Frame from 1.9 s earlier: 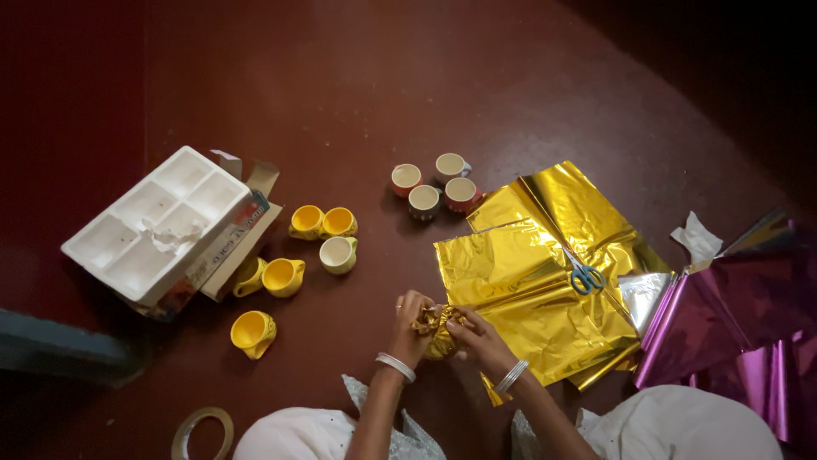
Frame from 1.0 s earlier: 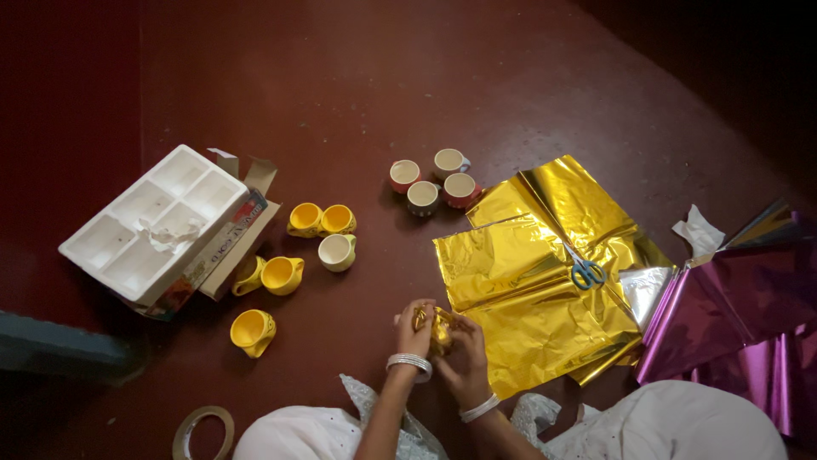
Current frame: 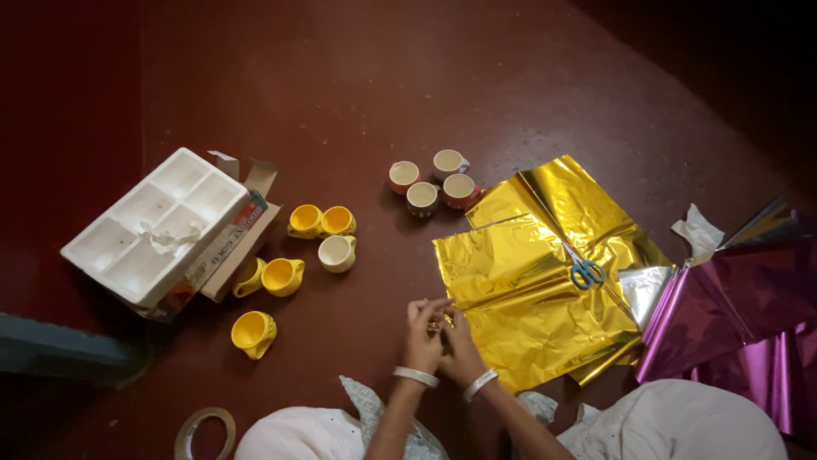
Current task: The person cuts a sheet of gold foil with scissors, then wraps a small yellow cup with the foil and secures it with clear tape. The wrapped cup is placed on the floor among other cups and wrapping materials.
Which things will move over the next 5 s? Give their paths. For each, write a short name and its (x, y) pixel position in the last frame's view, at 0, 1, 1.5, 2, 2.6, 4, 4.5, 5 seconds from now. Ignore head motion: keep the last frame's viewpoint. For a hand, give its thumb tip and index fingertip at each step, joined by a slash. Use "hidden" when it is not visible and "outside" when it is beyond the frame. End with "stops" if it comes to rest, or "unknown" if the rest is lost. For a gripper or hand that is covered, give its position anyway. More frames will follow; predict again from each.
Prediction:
gold and silver foil piece: (440, 325) (446, 328) (458, 330) (447, 320) (448, 328) (452, 360) (451, 340) (442, 337)
left hand: (443, 326)/(452, 302) (461, 349)/(443, 308) (447, 341)/(444, 296) (425, 308)/(439, 292) (440, 314)/(445, 300) (428, 299)/(444, 318) (466, 343)/(460, 317) (427, 302)/(443, 304)
right hand: (429, 351)/(434, 314) (460, 333)/(443, 312) (468, 328)/(454, 313) (458, 314)/(452, 299) (453, 326)/(455, 319) (476, 369)/(460, 365) (454, 342)/(445, 336) (446, 320)/(430, 315)

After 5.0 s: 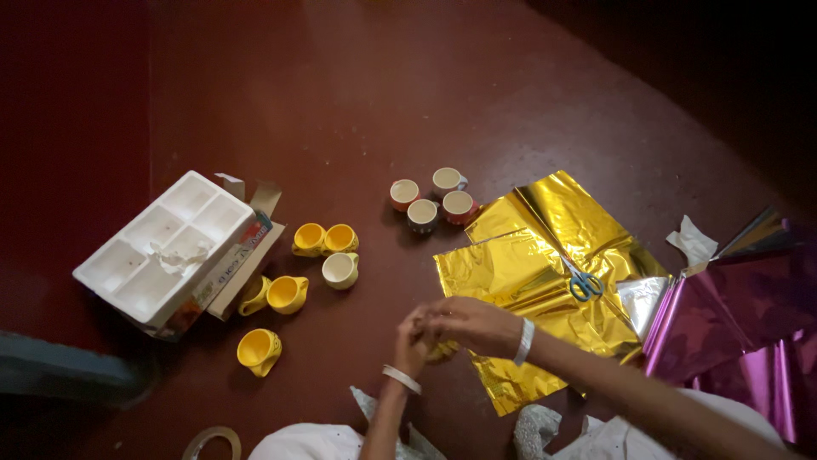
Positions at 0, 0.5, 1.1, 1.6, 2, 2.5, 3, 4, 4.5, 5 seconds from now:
gold and silver foil piece: (442, 348) (389, 332) outside (265, 393) (396, 373) (455, 358) (453, 359) (449, 362) (448, 349) (417, 338)
roll of clear tape: (212, 448) (212, 448) (212, 448) (304, 341) (417, 320) (483, 278) (480, 286) (487, 261) (483, 277) (497, 287)
left hand: (426, 313)/(442, 314) (388, 307)/(393, 306) outside (247, 365)/(264, 356) (401, 337)/(404, 316) (455, 332)/(462, 329) (448, 327)/(452, 303) (431, 328)/(448, 329) (455, 335)/(464, 329) (424, 336)/(419, 325)
right hand: (445, 330)/(429, 326) (448, 328)/(444, 316) (320, 415)/(276, 421) (374, 329)/(367, 329) (476, 324)/(461, 326) (510, 325)/(506, 299) (512, 313)/(502, 305) (521, 305)/(506, 298) (513, 295)/(508, 292) (514, 291)/(514, 287)

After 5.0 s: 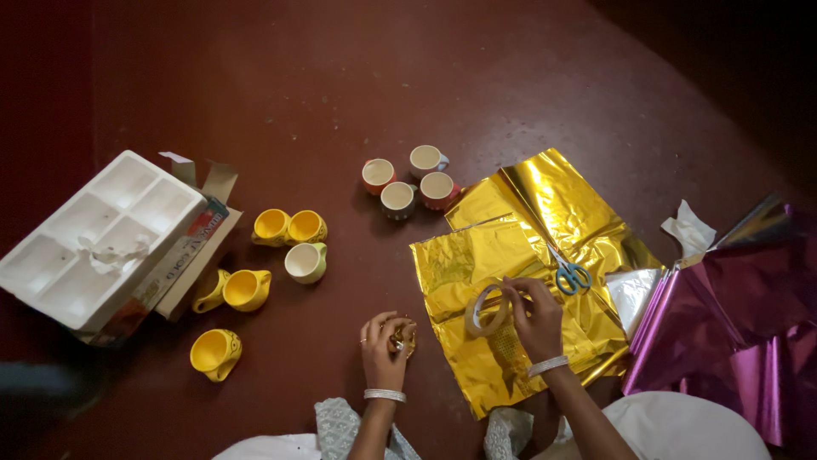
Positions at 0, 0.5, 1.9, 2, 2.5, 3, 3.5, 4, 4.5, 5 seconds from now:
gold and silver foil piece: (401, 340) (383, 337) stops
roll of clear tape: (488, 309) (490, 319) (500, 326) (503, 321) (521, 302) (509, 313) (505, 301) (512, 315) (526, 316) (506, 311)
left hand: (410, 334)/(405, 322) (465, 347)/(445, 315) (501, 340)/(493, 313) (516, 333)/(504, 299) (534, 299)/(526, 288) (517, 288)/(518, 284) (503, 272)/(506, 268) (485, 263)/(490, 261) (446, 256)/(455, 258) (469, 263)/(475, 267)
right hand: (507, 290)/(508, 285) (505, 303)/(507, 293) (552, 279)/(544, 284) (545, 283)/(538, 289) (526, 292)/(533, 285) (556, 285)/(544, 262) (532, 322)/(537, 294) (513, 328)/(527, 306) (533, 329)/(540, 322) (564, 280)/(570, 276)

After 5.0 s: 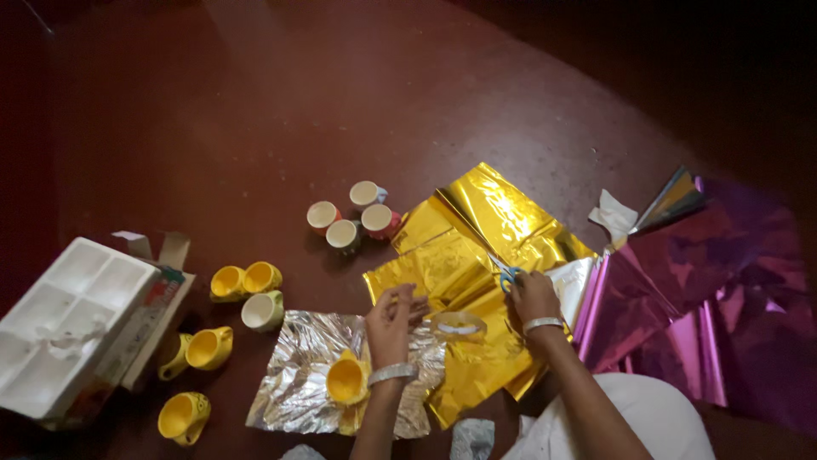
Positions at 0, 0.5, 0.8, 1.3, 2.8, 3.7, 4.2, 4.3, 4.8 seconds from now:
roll of clear tape: (457, 326) (449, 318) (452, 324) (456, 314) (428, 314) (428, 314) (431, 310) (431, 311) (483, 283)
blue-handled scissors: (506, 272) (513, 268) (500, 290) (475, 324) hidden (514, 341) stops
left hand: (405, 288)/(415, 290) (383, 293)/(421, 291) (386, 291)/(432, 285) (392, 287)/(433, 280) (200, 424)/(276, 374) outside outside/(382, 446) (431, 443)/(416, 426) (444, 426)/(428, 406)
right hand: (511, 282)/(517, 277) (520, 275)/(531, 275) (496, 300)/(506, 279) (472, 336)/(488, 319) (495, 329)/(502, 322) (387, 394)/(387, 370) (431, 337)/(428, 320) (434, 338)/(432, 325) (489, 299)/(490, 294)

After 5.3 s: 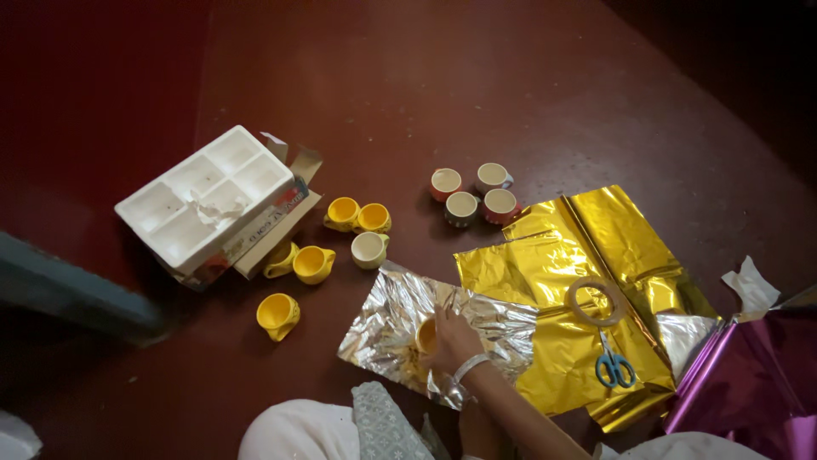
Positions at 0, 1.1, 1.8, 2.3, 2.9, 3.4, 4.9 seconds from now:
gold and silver foil piece: (434, 335) (464, 332) (485, 320) (470, 331) (483, 320) (487, 314) (486, 314)
small yellow cup: (430, 336) (460, 321) (462, 318) (459, 322) (455, 322) (457, 320) (454, 310)
left hand: (521, 413)/(510, 390) (400, 340)/(385, 334) (439, 318)/(423, 302) (402, 345)/(388, 331) (426, 326)/(417, 318) (424, 312)/(421, 307) (449, 334)/(444, 329)
right hand: (422, 360)/(437, 304) (448, 337)/(467, 293) (454, 338)/(476, 292) (448, 345)/(470, 297) (444, 353)/(463, 299) (460, 348)/(462, 307) (477, 379)/(460, 361)

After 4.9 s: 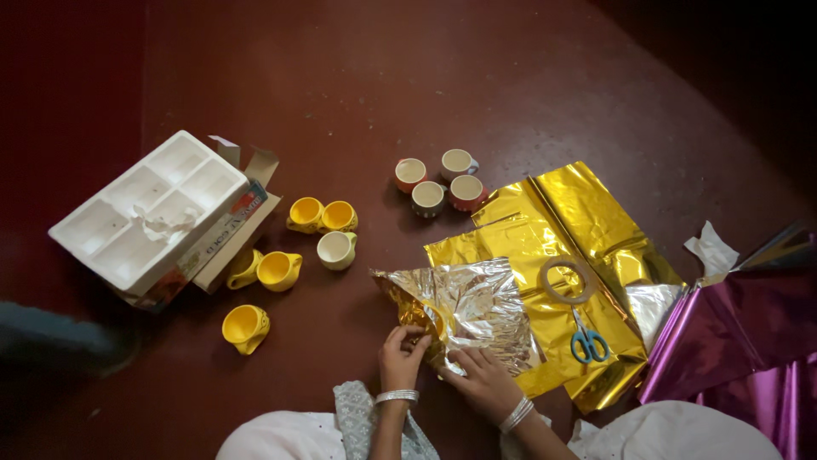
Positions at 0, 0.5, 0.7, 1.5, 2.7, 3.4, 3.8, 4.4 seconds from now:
gold and silver foil piece: (462, 316) (459, 310) (457, 304) (444, 299) stops
right hand: (459, 381)/(441, 365) (441, 348)/(435, 342) (437, 345)/(442, 336) (467, 334)/(475, 313) (443, 348)/(445, 335) (441, 349)/(443, 338) (440, 350)/(439, 339) (473, 337)/(483, 323)

